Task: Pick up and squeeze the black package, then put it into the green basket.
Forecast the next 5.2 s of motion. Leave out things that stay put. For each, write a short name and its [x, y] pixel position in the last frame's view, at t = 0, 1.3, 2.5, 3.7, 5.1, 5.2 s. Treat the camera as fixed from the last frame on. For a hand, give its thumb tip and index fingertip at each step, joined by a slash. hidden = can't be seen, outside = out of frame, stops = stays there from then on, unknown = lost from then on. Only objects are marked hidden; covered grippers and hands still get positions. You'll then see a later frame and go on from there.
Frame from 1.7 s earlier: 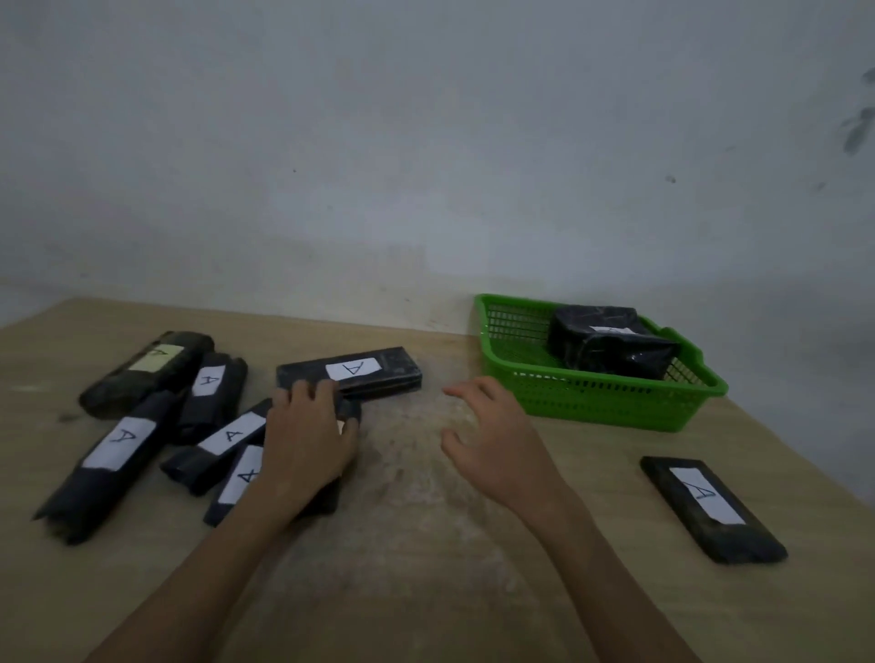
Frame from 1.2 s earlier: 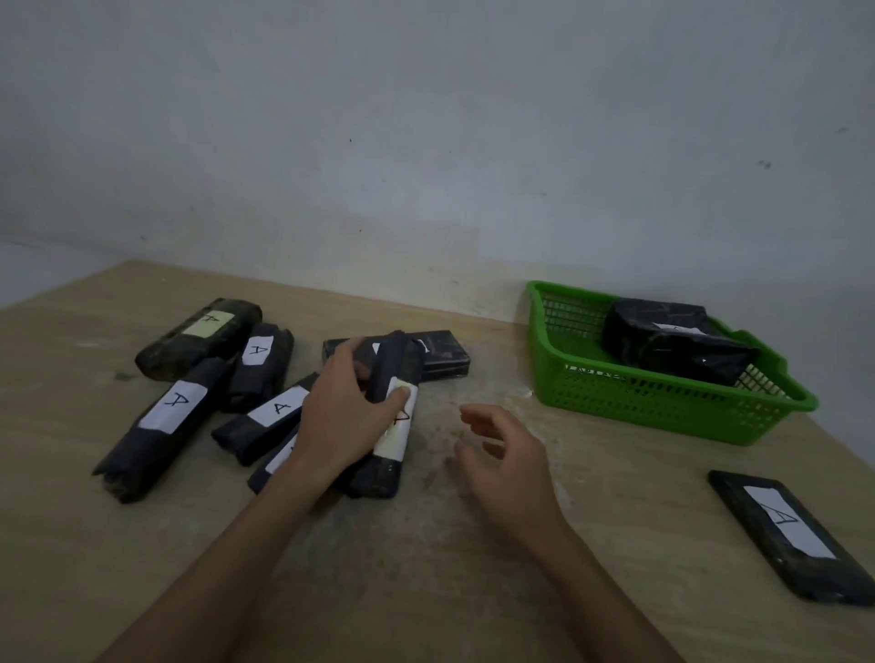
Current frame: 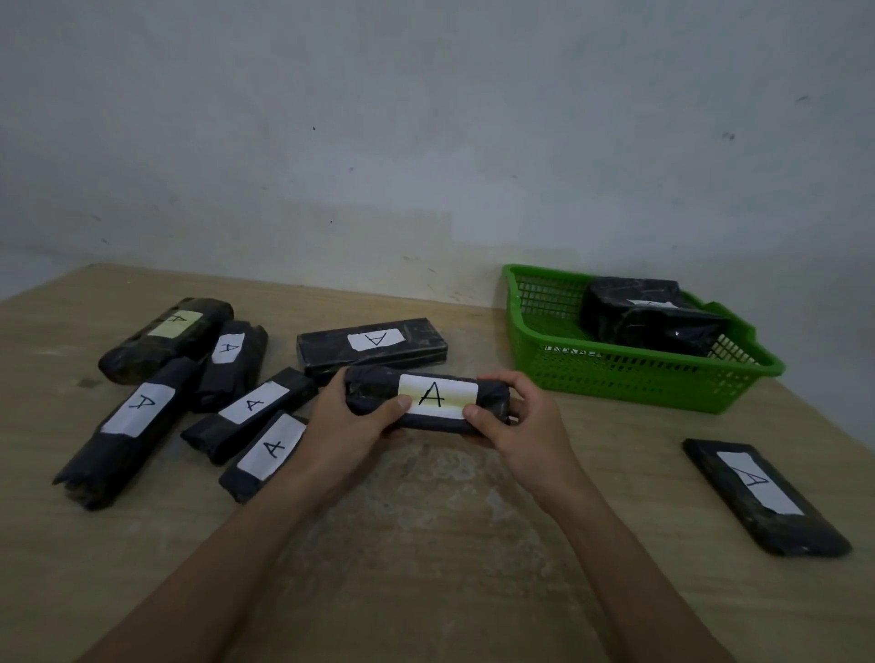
long black package with yellow-streaked A label: [428, 398] [441, 411] [438, 411] [444, 406] [422, 470] [427, 468]
left hand: [407, 391]/[379, 358] [406, 398]/[406, 375] [401, 381]/[403, 381] [403, 388]/[404, 387] [431, 386]/[438, 364] [435, 386]/[438, 367]
right hand: [462, 410]/[474, 382] [462, 402]/[482, 378] [458, 407]/[467, 403] [469, 394]/[473, 395] [441, 396]/[434, 368] [444, 393]/[438, 367]

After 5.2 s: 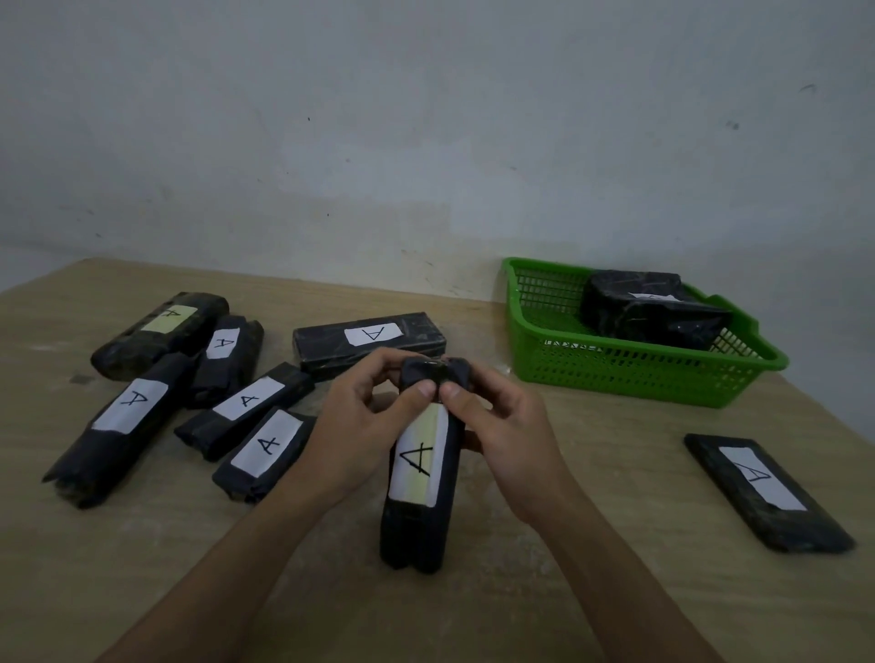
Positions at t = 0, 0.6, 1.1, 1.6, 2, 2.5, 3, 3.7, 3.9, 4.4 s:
long black package with yellow-streaked A label: [424, 465] [435, 473] [438, 382] [424, 421] [443, 452] [437, 494] [447, 463] [590, 293] [656, 289] [696, 349]
left hand: [432, 381]/[435, 361] [434, 382]/[439, 375] [397, 365]/[430, 413] [415, 390]/[435, 390] [438, 397]/[457, 387] [431, 394]/[440, 385] [446, 403]/[455, 371] [580, 318]/[573, 276] [638, 306]/[626, 269] [682, 350]/[670, 335]
right hand: [442, 388]/[435, 361] [446, 386]/[445, 370] [440, 417]/[446, 351] [452, 412]/[441, 353] [472, 373]/[465, 356] [440, 395]/[437, 385] [458, 379]/[463, 362] [672, 286]/[671, 257] [750, 284]/[746, 269] [754, 325]/[752, 315]

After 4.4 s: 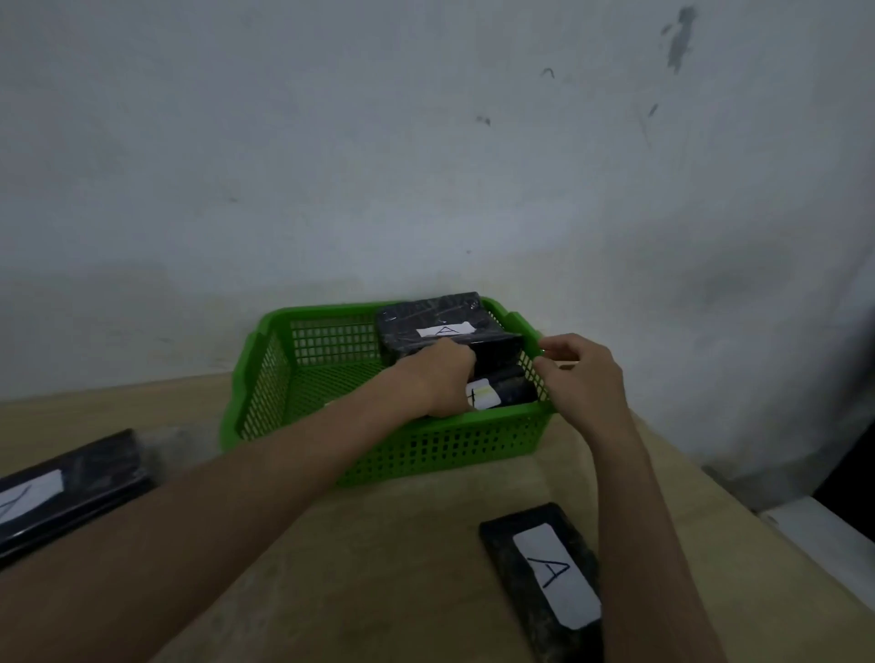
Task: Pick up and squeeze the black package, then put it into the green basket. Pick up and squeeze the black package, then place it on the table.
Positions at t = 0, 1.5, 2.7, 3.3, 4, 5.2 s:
flat rectangular black package with A label: [30, 503] [30, 503] outside [56, 379] [56, 373] [33, 373]
left hand: [474, 400]/[462, 380] [58, 441]/[83, 415] outside outside outside outside
right hand: [538, 356]/[535, 343] [111, 425]/[96, 397] outside [130, 368]/[141, 318] [108, 374]/[125, 275] [61, 418]/[126, 299]

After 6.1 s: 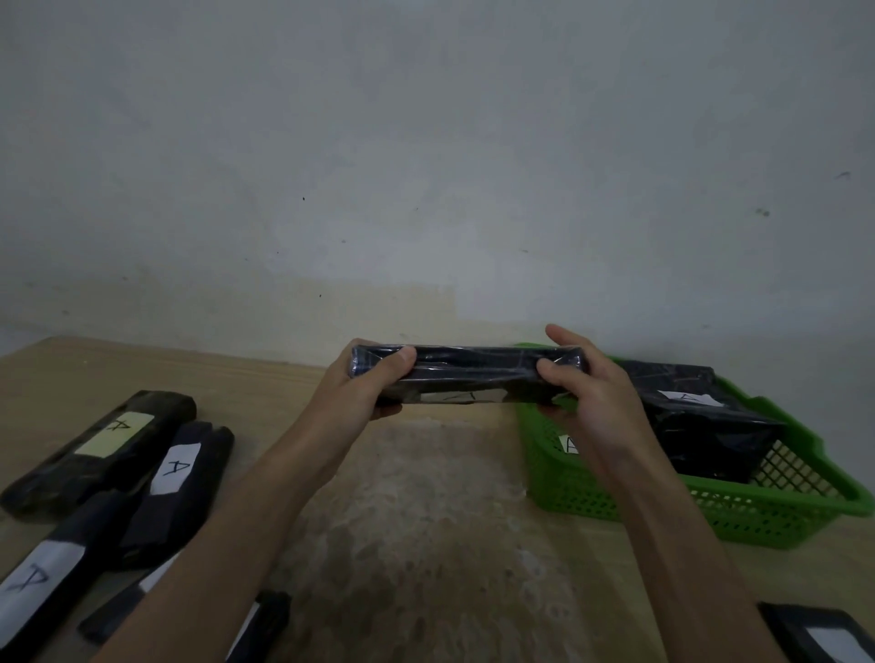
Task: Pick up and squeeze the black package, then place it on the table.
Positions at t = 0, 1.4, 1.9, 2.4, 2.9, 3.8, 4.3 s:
flat rectangular black package with A label: [468, 373] [465, 383] [463, 378] [469, 363] [465, 367] [470, 411] [439, 477]
left hand: [410, 343]/[403, 350] [410, 346]/[387, 339] [394, 336]/[377, 336] [411, 329]/[387, 326] [399, 331]/[378, 336] [427, 395]/[455, 326] [439, 350]/[451, 333]
right hand: [532, 359]/[534, 319] [503, 368]/[549, 331] [532, 346]/[541, 321] [509, 345]/[548, 335] [515, 339]/[546, 337] [539, 345]/[547, 298] [478, 370]/[469, 345]

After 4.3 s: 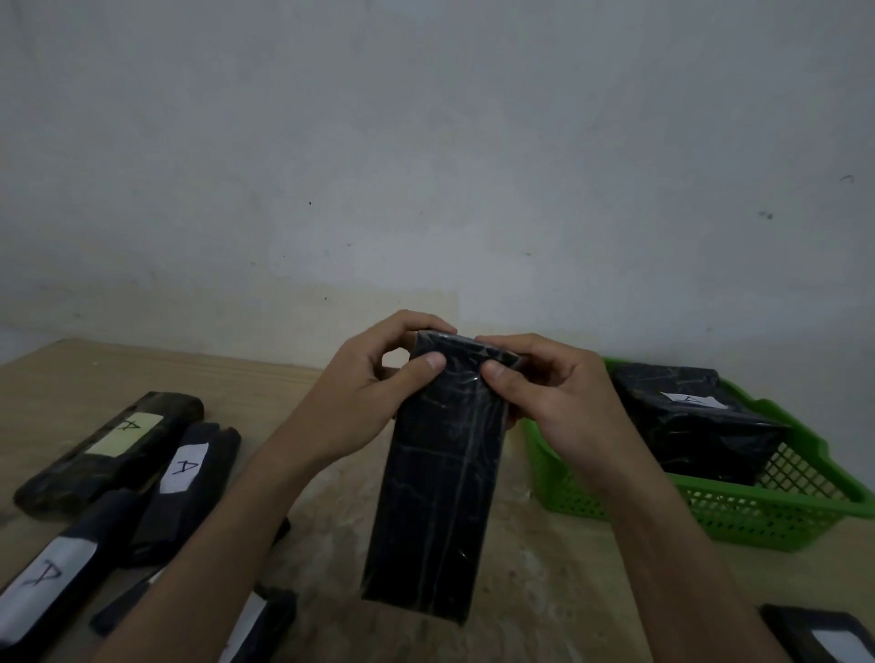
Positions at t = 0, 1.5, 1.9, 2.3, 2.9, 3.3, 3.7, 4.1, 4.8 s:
flat rectangular black package with A label: [443, 474] [446, 394] [483, 437] [460, 455] [461, 469] [483, 478] [591, 516] outside outside
left hand: [443, 350]/[455, 333] [420, 376]/[434, 371] [462, 447]/[473, 379] [436, 341]/[450, 332] [438, 344]/[443, 355] [464, 368]/[466, 317] [520, 396]/[483, 361] [723, 593]/[705, 547] outside/[725, 617]
right hand: [482, 370]/[472, 345] [471, 401]/[478, 370] [520, 343]/[532, 298] [496, 363]/[495, 331] [488, 356]/[472, 350] [516, 334]/[498, 331] [506, 442]/[556, 355] [804, 589]/[823, 501] outside

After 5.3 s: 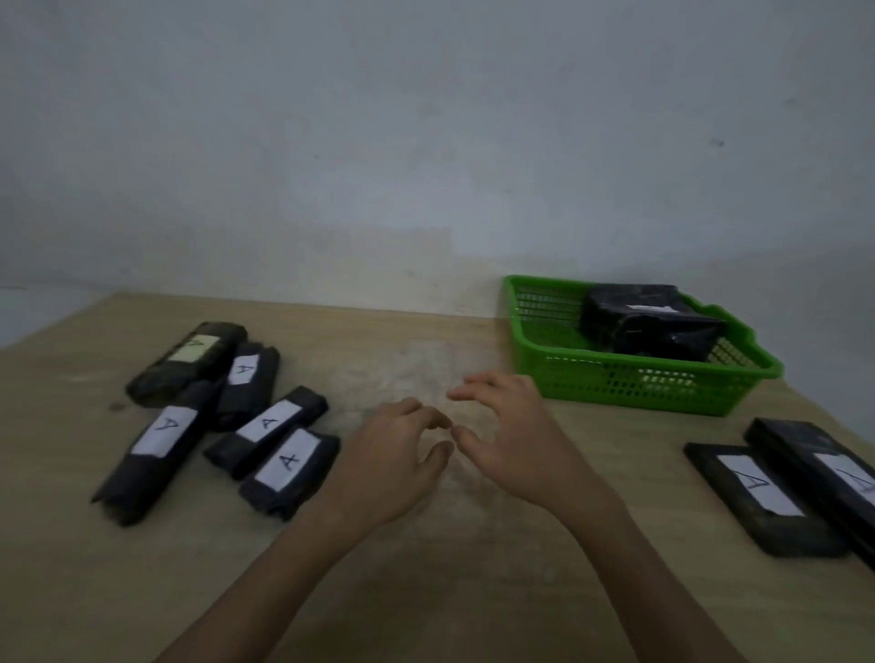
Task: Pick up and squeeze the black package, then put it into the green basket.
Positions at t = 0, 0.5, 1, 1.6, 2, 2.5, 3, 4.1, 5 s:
short black package with A label: [290, 469] [272, 472] [405, 456] [407, 453] stops
left hand: [454, 436]/[455, 414] [325, 455]/[293, 408] [428, 468]/[437, 408] [407, 442]/[405, 426] [400, 450]/[408, 420] [402, 435]/[405, 417] [405, 442]/[404, 441] [403, 445]/[396, 407] [398, 433]/[409, 426]
right hand: [452, 428]/[445, 395] [432, 449]/[416, 424] [421, 443]/[420, 406] [415, 450]/[415, 420] [418, 442]/[418, 426] [414, 463]/[413, 428] [412, 456]/[407, 443] [422, 450]/[418, 432] [415, 466]/[417, 423]

